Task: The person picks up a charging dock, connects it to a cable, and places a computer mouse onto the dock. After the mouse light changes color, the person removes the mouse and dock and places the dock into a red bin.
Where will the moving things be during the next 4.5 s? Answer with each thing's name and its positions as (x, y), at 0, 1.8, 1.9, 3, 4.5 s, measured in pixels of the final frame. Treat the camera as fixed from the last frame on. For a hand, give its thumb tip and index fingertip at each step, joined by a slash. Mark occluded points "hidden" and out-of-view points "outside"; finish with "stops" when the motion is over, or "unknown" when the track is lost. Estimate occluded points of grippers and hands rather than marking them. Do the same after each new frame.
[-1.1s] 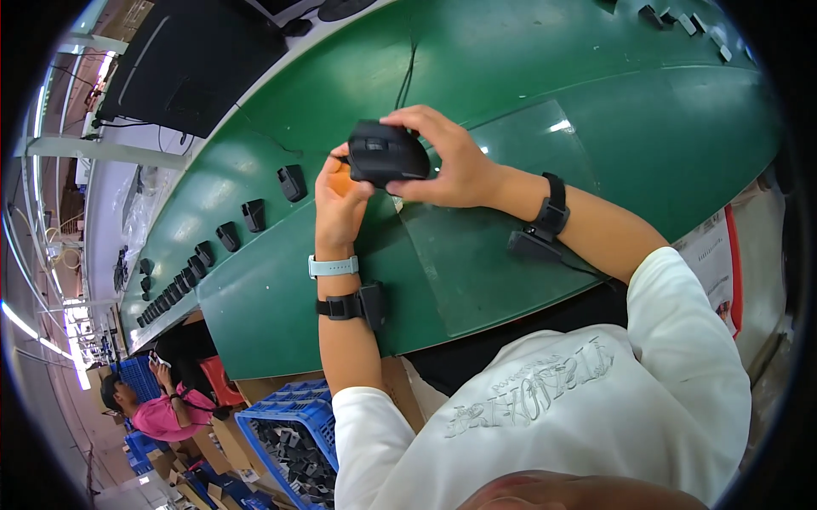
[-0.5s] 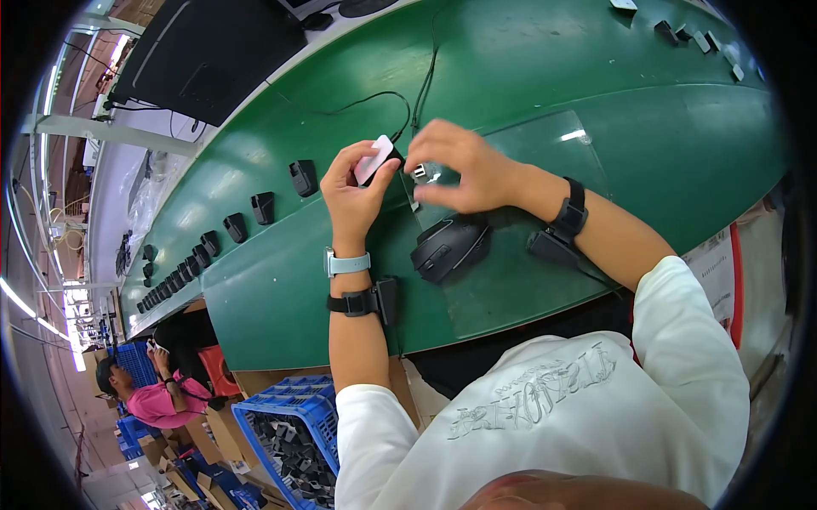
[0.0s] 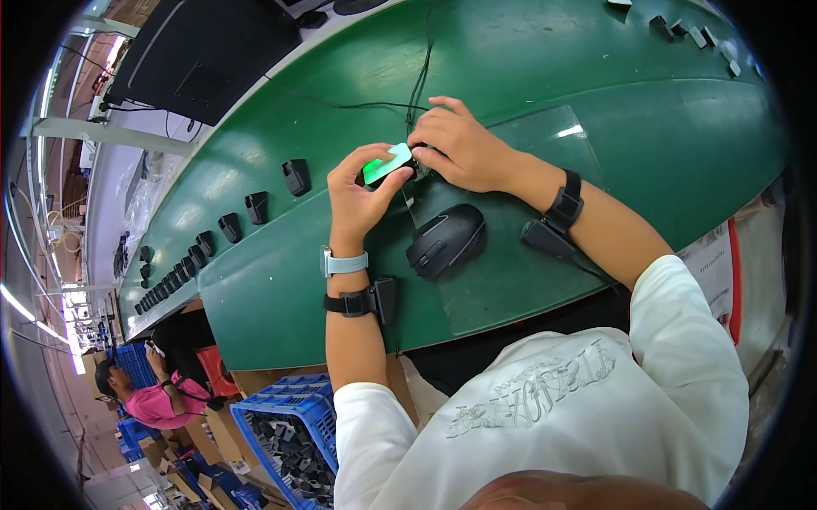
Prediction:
black charging dock with white base: (388, 166) (332, 153) (306, 179) stops
black charging dock with white base: (618, 5) (610, 7) (613, 10) (364, 166) (370, 171)
black charging cable: (377, 105) (418, 153) (418, 153) (418, 153) (407, 152)
left hand: (409, 173)/(392, 155) (336, 143)/(310, 144) (328, 147)/(305, 148) (354, 153)/(347, 127) (392, 169)/(360, 132)
right hand: (421, 154)/(417, 148) (629, 7)/outside (621, 9)/outside outside/(349, 481) (460, 175)/(460, 154)

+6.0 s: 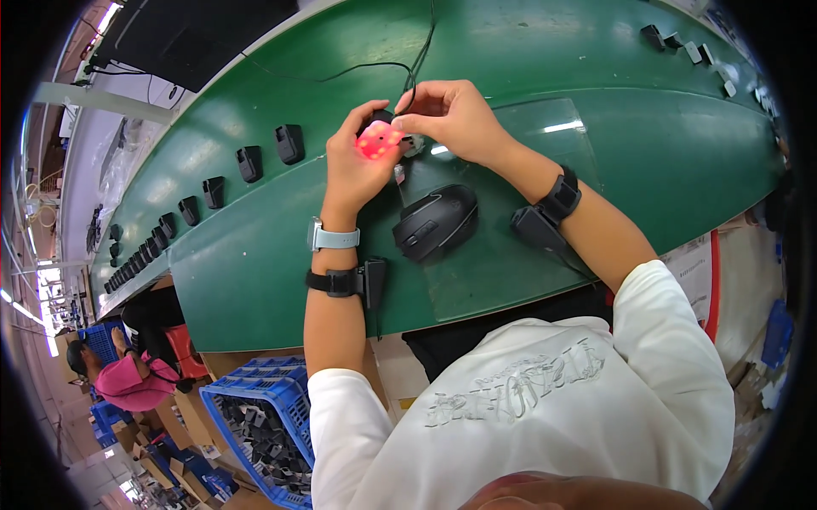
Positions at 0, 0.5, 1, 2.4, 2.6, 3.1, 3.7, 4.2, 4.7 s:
black computer mouse: (435, 223) (430, 209) (424, 97) (419, 138) (445, 215) stops
black charging dock with white base: (377, 136) (343, 130) (381, 116) (375, 108) (374, 118) (385, 123) (408, 123) (422, 129) (412, 125)
black charging cable: (377, 64) (309, 73) (317, 68) (322, 65) (350, 48) (377, 64) (396, 56) (404, 66) (401, 70)
left hand: (401, 139)/(385, 105) (356, 120)/(358, 101) (384, 123)/(385, 99) (390, 129)/(374, 98) (390, 123)/(357, 96) (397, 128)/(375, 113) (417, 131)/(398, 107) (433, 139)/(416, 106) (423, 134)/(406, 116)
right hand: (396, 128)/(396, 114) (459, 215)/(410, 187) (433, 108)/(424, 65) (438, 168)/(419, 117) (475, 217)/(432, 199) (432, 150)/(429, 133) (419, 122)/(418, 129) (421, 119)/(421, 133) (423, 118)/(414, 127)

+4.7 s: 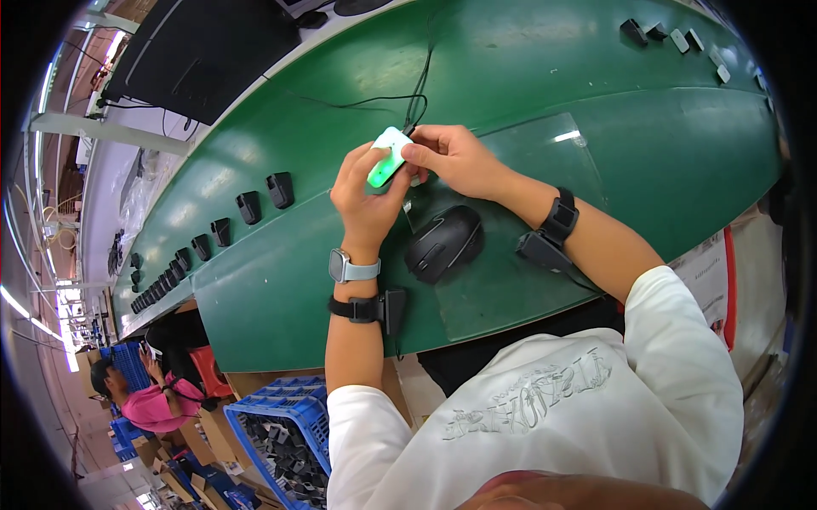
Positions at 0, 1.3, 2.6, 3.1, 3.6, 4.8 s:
black charging dock with white base: (389, 158) (391, 167) (302, 170) (290, 179) stops
black charging dock with white base: (633, 33) (633, 33) (633, 33) (421, 75) (341, 182) (339, 177)
black charging cable: (386, 97) (365, 106) (381, 119) (381, 119) (375, 116) (363, 91)
left hand: (408, 164)/(386, 149) (400, 172)/(387, 155) (309, 168)/(285, 156) (334, 161)/(322, 133) (371, 171)/(361, 149) (333, 148)/(366, 143)
right hand: (403, 149)/(398, 157) (420, 156)/(415, 145) (534, 29)/(543, 12) (474, 76)/(460, 49) (427, 165)/(419, 160) (463, 254)/(425, 230)

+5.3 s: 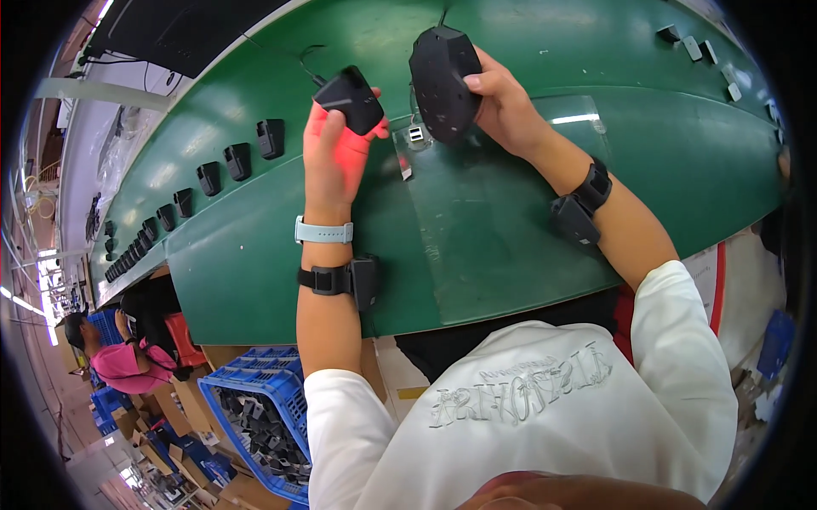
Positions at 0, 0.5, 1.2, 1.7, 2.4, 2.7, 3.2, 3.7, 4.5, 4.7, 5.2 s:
black computer mouse: (446, 83) (426, 84) (403, 119) (432, 202) (455, 203) stops
black charging dock with white base: (350, 101) (403, 109) (394, 139) (370, 94) (409, 109) (415, 112) (420, 108) (419, 110) (418, 111) (407, 117) (389, 108)
black charging cable: (306, 54) (328, 54) (311, 77) (353, 41) (394, 48) (391, 52) (393, 50) (397, 51) (397, 60) (386, 65) (400, 61)
left hand: (332, 110)/(348, 80) (404, 135)/(376, 92) (412, 149)/(394, 112) (349, 109)/(341, 83) (395, 133)/(386, 106) (401, 132)/(392, 109) (408, 130)/(397, 104) (409, 131)/(397, 106) (423, 133)/(417, 102) (425, 135)/(413, 101) (411, 115)/(391, 88)
right hand: (467, 79)/(429, 54) (430, 101)/(429, 50) (413, 157)/(412, 80) (462, 211)/(414, 185) (427, 114)/(422, 87) (428, 114)/(423, 97) (432, 109)/(427, 94) (431, 113)/(428, 95) (448, 109)/(440, 98) (449, 107)/(442, 98) (457, 102)/(454, 97)

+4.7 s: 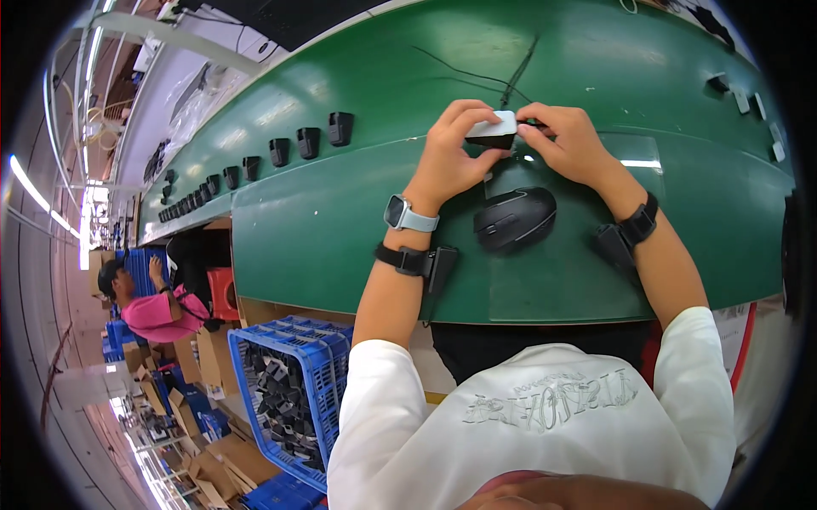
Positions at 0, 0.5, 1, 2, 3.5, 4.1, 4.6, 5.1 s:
black computer mouse: (514, 219) (514, 219) (514, 219) (514, 219) (514, 219) (514, 219) (518, 221) (512, 193)
black charging dock with white base: (492, 129) (478, 116) (387, 118) (377, 116) (382, 121) stops
black charging dock with white base: (719, 84) (719, 84) (719, 84) (719, 84) (475, 127) (472, 133) (443, 113) (453, 97)
black charging cable: (479, 76) (491, 76) (542, 96) (542, 96) (511, 46) (512, 51) (456, 42) (439, 45)
left hand: (504, 150)/(499, 116) (494, 128)/(480, 99) (382, 100)/(376, 115) (382, 114)/(355, 116) (498, 154)/(490, 104) (502, 156)/(491, 124) (417, 95)/(454, 87) (443, 98)/(460, 84)
right hand: (530, 129)/(526, 119) (539, 125)/(536, 119) outside (668, 279)/(667, 285) (502, 101)/(501, 100) (499, 118)/(503, 113) (540, 231)/(496, 191) (538, 206)/(491, 162)

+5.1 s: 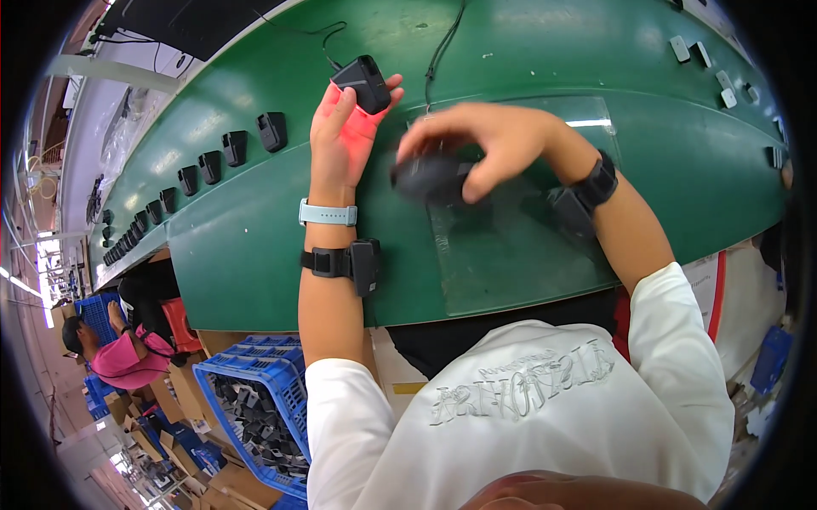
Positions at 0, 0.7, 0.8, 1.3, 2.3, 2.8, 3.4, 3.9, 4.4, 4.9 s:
black computer mouse: (437, 178) (410, 87) (411, 90) (406, 97) (457, 213) stops
black charging dock with white base: (363, 84) (395, 111) (390, 115) (389, 119) (398, 95) (400, 101) (399, 100) (352, 97) (315, 94) (300, 117)
black charging dock with white base: (679, 48) (679, 48) (679, 48) (679, 48) (679, 48) (679, 48) (679, 48) (679, 48) (682, 51) (383, 160)
black charging cable: (334, 27) (320, 66) (313, 65) (304, 72) (384, 40) (383, 52) (382, 57) (416, 62) (449, 68) (414, 81)
left hand: (345, 86)/(364, 67) (414, 130)/(403, 99) (410, 129)/(402, 100) (402, 128)/(397, 100) (405, 113)/(396, 87) (405, 119)/(400, 95) (406, 122)/(405, 94) (358, 104)/(334, 95) (308, 97)/(279, 101) (377, 94)/(370, 86)
right hand: (470, 188)/(408, 148) (427, 116)/(419, 53) (429, 118)/(420, 55) (425, 124)/(416, 61) (435, 91)/(430, 73) (434, 103)/(427, 92) (431, 105)/(426, 96) (465, 155)/(466, 146) (648, 39)/(665, 44) (481, 125)/(472, 95)

